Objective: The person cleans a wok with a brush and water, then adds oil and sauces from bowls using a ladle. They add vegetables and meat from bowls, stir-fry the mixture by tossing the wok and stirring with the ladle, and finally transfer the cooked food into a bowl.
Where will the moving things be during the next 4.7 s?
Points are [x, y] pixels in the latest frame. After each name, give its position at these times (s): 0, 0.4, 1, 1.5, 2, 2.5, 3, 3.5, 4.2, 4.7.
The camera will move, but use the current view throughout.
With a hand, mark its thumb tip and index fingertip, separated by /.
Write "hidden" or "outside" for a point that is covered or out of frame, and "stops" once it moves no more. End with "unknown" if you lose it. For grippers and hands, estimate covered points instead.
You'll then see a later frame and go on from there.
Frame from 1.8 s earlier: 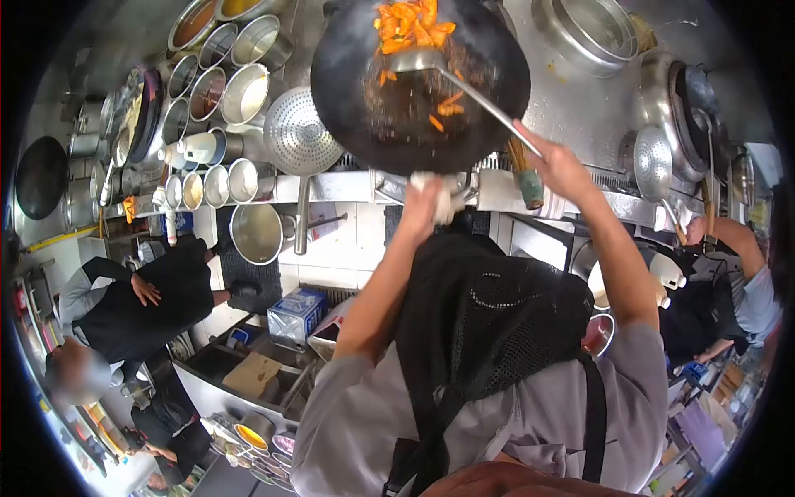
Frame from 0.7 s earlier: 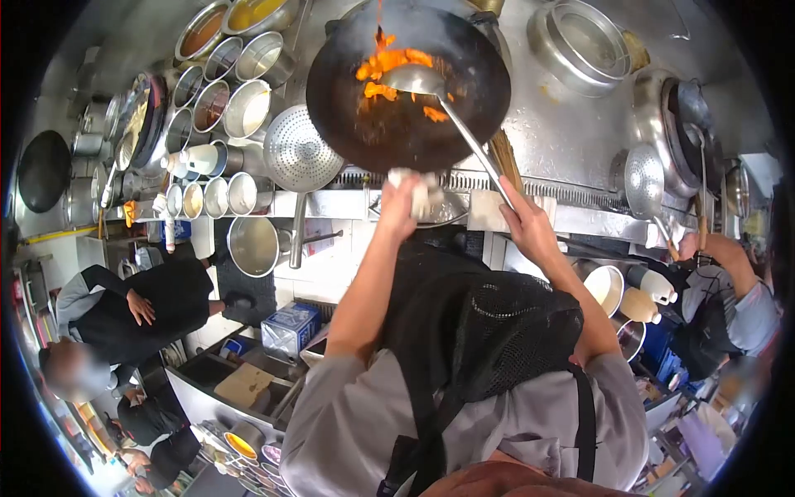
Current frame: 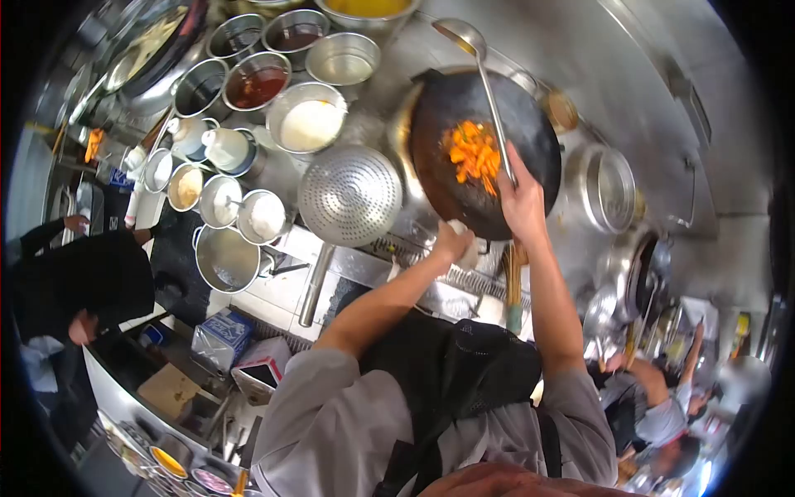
black wok: [484, 154] [481, 148] [484, 152] [502, 222] [494, 237] [513, 239] [506, 235] [507, 219] [509, 254] [503, 225]
long steel ladle with wooden handle: [492, 106] [374, 25] [508, 130] [535, 315] [520, 295] [546, 311] [523, 306] [535, 273] [539, 325] [543, 277]
white cloth: [463, 244] [466, 247] [465, 247] [468, 318] [457, 332] [474, 297] [464, 309] [467, 301] [459, 326] [458, 311]
orange stir-fried food: [473, 154] [473, 154] [473, 154] [490, 204] [514, 180] [506, 225] [489, 204] [505, 196] [506, 238] [495, 204]
left hand: [466, 232]/[457, 221] [473, 233]/[460, 227] [473, 232]/[459, 222] [475, 293]/[473, 286] [469, 313]/[466, 306] [482, 285]/[481, 282] [473, 292]/[472, 288] [474, 287]/[473, 283] [476, 306]/[476, 300] [467, 298]/[466, 292]
right hand: [504, 179]/[511, 150] [392, 58]/[392, 30] [526, 197]/[533, 169] [572, 367]/[569, 345] [531, 343]/[537, 322] [571, 357]/[567, 337] [539, 357]/[544, 334] [542, 322]/[546, 301] [574, 375]/[570, 353] [530, 341]/[546, 322]

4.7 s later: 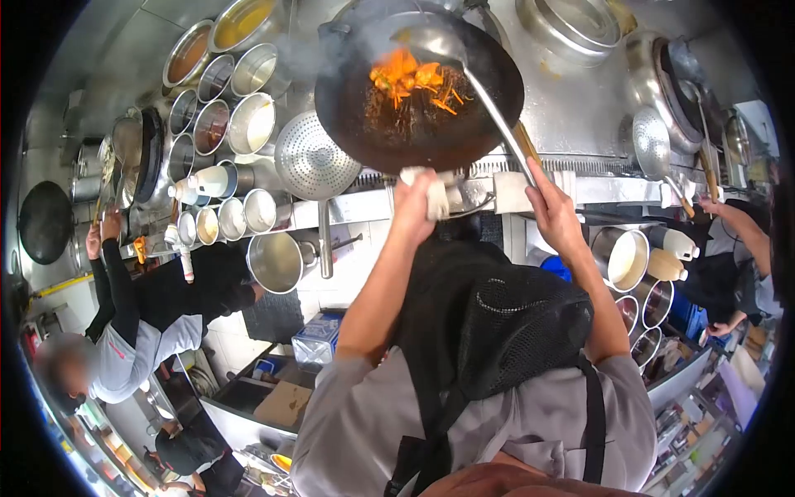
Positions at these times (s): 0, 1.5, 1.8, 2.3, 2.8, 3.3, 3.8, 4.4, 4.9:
black wok: [419, 89] [379, 54] [400, 51] [417, 64] [432, 41] [454, 52] [467, 66] [439, 48] [407, 88]
long steel ladle with wooden handle: [491, 109] [487, 141] [469, 101] [507, 128] [537, 70] [560, 85] [579, 130] [554, 119] [442, 293]
white cloth: [432, 194] [387, 174] [375, 177] [423, 162] [420, 176] [447, 143] [430, 185] [466, 131] [431, 308]
orange stir-fried food: [411, 80] [416, 87] [363, 17] [449, 43] outside [491, 0] [490, 58] [474, 41] [356, 335]
left hand: [431, 176]/[431, 171] [387, 157]/[373, 141] [385, 171]/[365, 150] [415, 138]/[417, 139] [422, 162]/[402, 145] [449, 125]/[451, 127] [435, 177]/[411, 163] [449, 115]/[452, 116] [416, 299]/[409, 302]
right hand: [529, 189]/[530, 156] [506, 163]/[498, 155] [505, 140]/[486, 123] [540, 184]/[531, 146] [597, 116]/[555, 87] [611, 138]/[577, 100] [624, 176]/[589, 141] [602, 175]/[574, 130] [517, 287]/[478, 265]

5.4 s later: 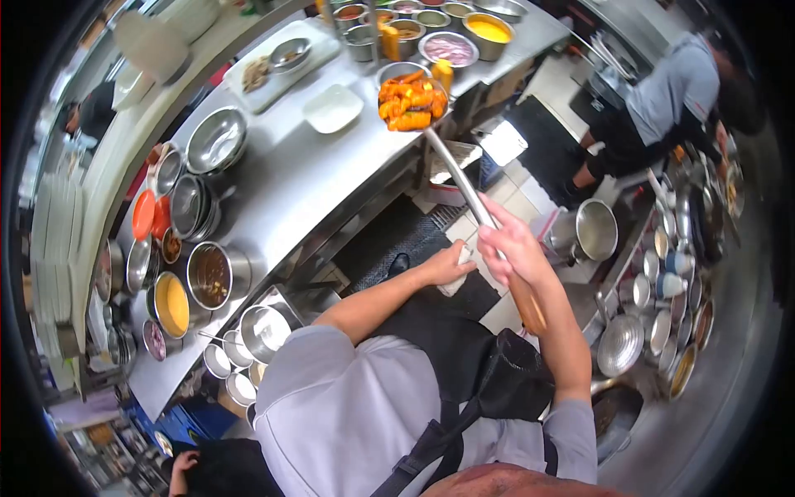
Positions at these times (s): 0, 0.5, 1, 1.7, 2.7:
long steel ladle with wooden handle: [462, 184] [366, 130] [363, 120] [360, 113] [365, 100]
white cloth: [456, 271] [368, 227] [373, 220] [376, 200] [389, 144]
orange stir-fried food: [411, 102] [329, 99] stops
left hand: [474, 265]/[466, 248] [380, 215]/[369, 204] [382, 208]/[372, 198] [378, 183]/[375, 182] [378, 127]/[387, 128]
right hand: [482, 231]/[479, 200] [387, 170]/[386, 142] [389, 159]/[383, 130] [401, 159]/[390, 130] [400, 153]/[392, 123]

